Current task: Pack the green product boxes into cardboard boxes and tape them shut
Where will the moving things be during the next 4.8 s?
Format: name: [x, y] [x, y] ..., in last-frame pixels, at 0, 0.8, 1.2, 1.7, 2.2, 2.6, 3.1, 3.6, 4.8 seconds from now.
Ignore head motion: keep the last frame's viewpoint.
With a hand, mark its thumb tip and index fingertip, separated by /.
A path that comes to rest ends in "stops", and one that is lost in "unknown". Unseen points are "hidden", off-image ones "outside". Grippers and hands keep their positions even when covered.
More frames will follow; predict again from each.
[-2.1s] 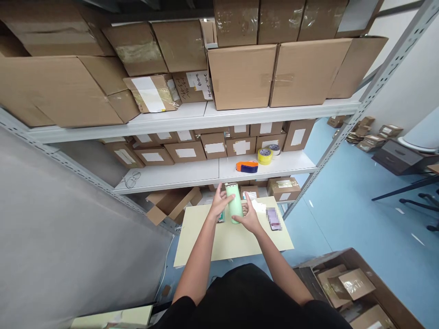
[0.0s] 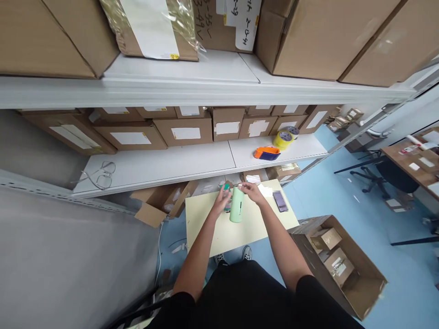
mint green bottle: [237, 205] [247, 208] [251, 204] [238, 199] [236, 211] [231, 213] hidden hidden hidden
green and pink product box: [227, 199] [231, 208] [235, 211] [230, 211] stops
left hand: [231, 194]/[224, 185] [230, 204]/[225, 195] [232, 206]/[230, 200] [230, 216]/[233, 213] [229, 221]/[232, 223] [227, 222]/[229, 218] [225, 213]/[222, 208] [227, 219]/[228, 213] [229, 217]/[222, 204]
right hand: [239, 188]/[238, 187] [251, 194]/[250, 192] [258, 193]/[257, 188] [251, 193]/[249, 187] [237, 210]/[234, 204] [236, 217]/[236, 206] [233, 220]/[231, 212] [236, 218]/[237, 212] [233, 214]/[235, 211]

